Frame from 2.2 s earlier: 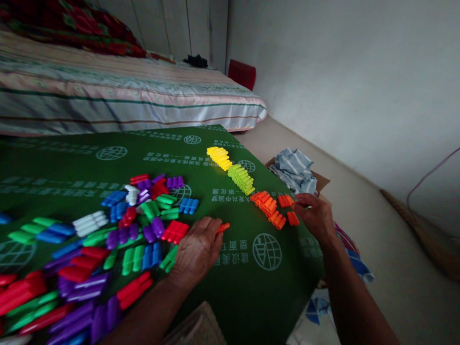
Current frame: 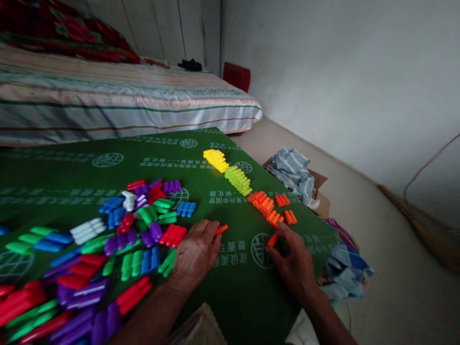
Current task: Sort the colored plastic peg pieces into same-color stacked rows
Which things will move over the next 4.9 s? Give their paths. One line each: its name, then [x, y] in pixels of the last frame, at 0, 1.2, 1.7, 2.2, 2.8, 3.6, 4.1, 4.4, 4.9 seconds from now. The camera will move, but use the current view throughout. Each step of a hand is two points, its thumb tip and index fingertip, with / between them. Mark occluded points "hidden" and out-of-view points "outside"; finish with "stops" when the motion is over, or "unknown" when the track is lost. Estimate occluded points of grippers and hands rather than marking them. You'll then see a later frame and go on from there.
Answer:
single orange peg: [272, 241] [240, 240] [240, 240] [240, 240] [240, 241] [240, 241] [243, 238] [243, 236] [269, 218]
orange peg block: [282, 200] [282, 200] [284, 197] [280, 214] [276, 215] stops
left hand: [218, 234]/[219, 229] [239, 244]/[239, 245] [239, 245]/[238, 245] [239, 245]/[239, 244] [239, 246]/[239, 245] [240, 245]/[240, 245] [244, 241]/[241, 247] stops
right hand: [273, 247]/[275, 227] [292, 203]/[285, 194] [288, 202]/[284, 199] [284, 221]/[281, 209] [279, 223]/[277, 209] [281, 223]/[280, 214] [250, 249]/[242, 241] [246, 252]/[239, 240] [270, 223]/[273, 207]

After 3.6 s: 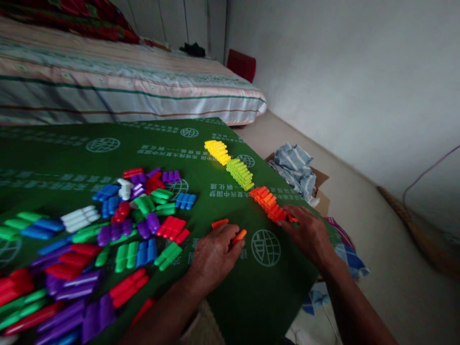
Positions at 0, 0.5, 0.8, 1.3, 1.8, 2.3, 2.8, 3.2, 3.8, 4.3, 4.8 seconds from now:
single orange peg: [240, 236] [243, 233] [244, 231] [272, 214] [273, 212] hidden hidden hidden hidden hidden hidden
orange peg block: [293, 218] [293, 218] [293, 218] [293, 218] [293, 218] [293, 218] [293, 214] [295, 214] [282, 212] [282, 212] [285, 218]
left hand: [240, 241]/[240, 241] [245, 236]/[241, 242] [245, 237]/[241, 242] [245, 236]/[241, 244] [245, 239]/[243, 246] [245, 240]/[243, 246] [245, 240]/[243, 249] [245, 240]/[242, 248] [245, 241]/[243, 249] [245, 241]/[243, 249] [207, 209]/[205, 208]
right hand: [283, 220]/[282, 210] [251, 245]/[243, 236] [246, 248]/[240, 235] [272, 219]/[276, 203] [274, 211]/[278, 193] [275, 210]/[281, 194] [299, 222]/[290, 208] [297, 219]/[296, 210] [282, 218]/[283, 204] [282, 217]/[285, 202] [231, 242]/[230, 231]

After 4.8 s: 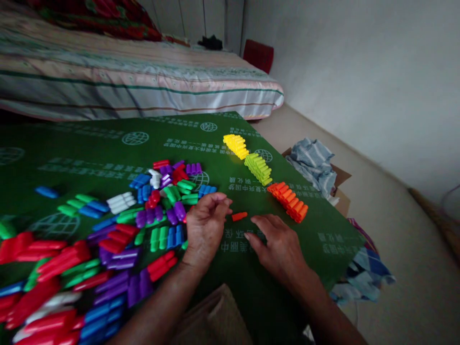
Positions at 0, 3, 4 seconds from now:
left hand: [229, 199]/[226, 199] outside outside
right hand: [250, 232]/[248, 222] [274, 249]/[273, 233] outside/[195, 331]

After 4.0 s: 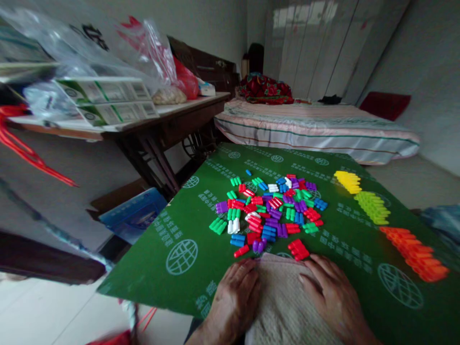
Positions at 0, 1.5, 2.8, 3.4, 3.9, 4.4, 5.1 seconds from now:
purple peg block: [310, 186] [310, 186] [310, 186] [310, 186] [310, 186] [303, 187] [289, 190]
left hand: [255, 284]/[261, 278] [251, 267]/[252, 254] [228, 222]/[227, 200] unknown
right hand: [303, 279]/[303, 263] [302, 267]/[298, 257] [282, 203]/[289, 191] [292, 170]/[295, 164] [290, 172]/[287, 173] [288, 182]/[284, 183] [288, 191]/[285, 189]

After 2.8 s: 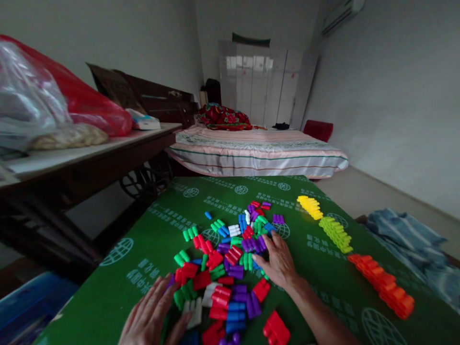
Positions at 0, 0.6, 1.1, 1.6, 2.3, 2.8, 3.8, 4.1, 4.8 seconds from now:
purple peg block: [278, 219] [278, 219] [278, 219] [272, 227] [262, 239] [276, 233] [283, 208] [281, 206] [280, 196]
right hand: [257, 255]/[262, 236] [262, 208]/[263, 199] [260, 208]/[258, 208] [260, 224]/[256, 225] [260, 241]/[257, 236] [274, 238]/[272, 228] [291, 213]/[285, 206] [281, 208]/[282, 205] [281, 199]/[282, 195]

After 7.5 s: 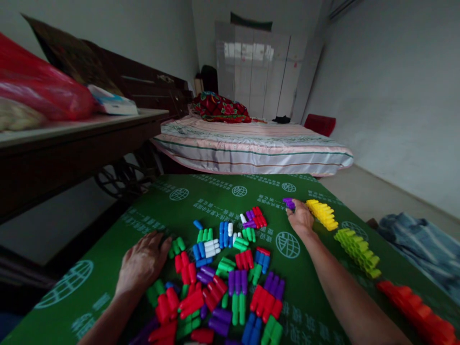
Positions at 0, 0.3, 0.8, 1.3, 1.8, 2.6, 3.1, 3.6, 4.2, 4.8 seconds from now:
red peg block: [260, 221] [260, 220] [271, 216] [271, 206] [270, 204] [273, 213] stops
left hand: [168, 240]/[163, 235] [167, 242]/[164, 235] [168, 242]/[163, 236] [169, 241]/[162, 235] [169, 241]/[163, 236] [174, 243]/[169, 238] [174, 243]/[172, 238] stops
right hand: [289, 209]/[291, 201] [258, 222]/[259, 220] [268, 218]/[274, 217] [273, 211]/[272, 208] [271, 209]/[271, 206] [253, 248]/[249, 243] [255, 258]/[250, 253] [258, 268]/[253, 263] outside/[214, 342] [237, 344]/[231, 341]

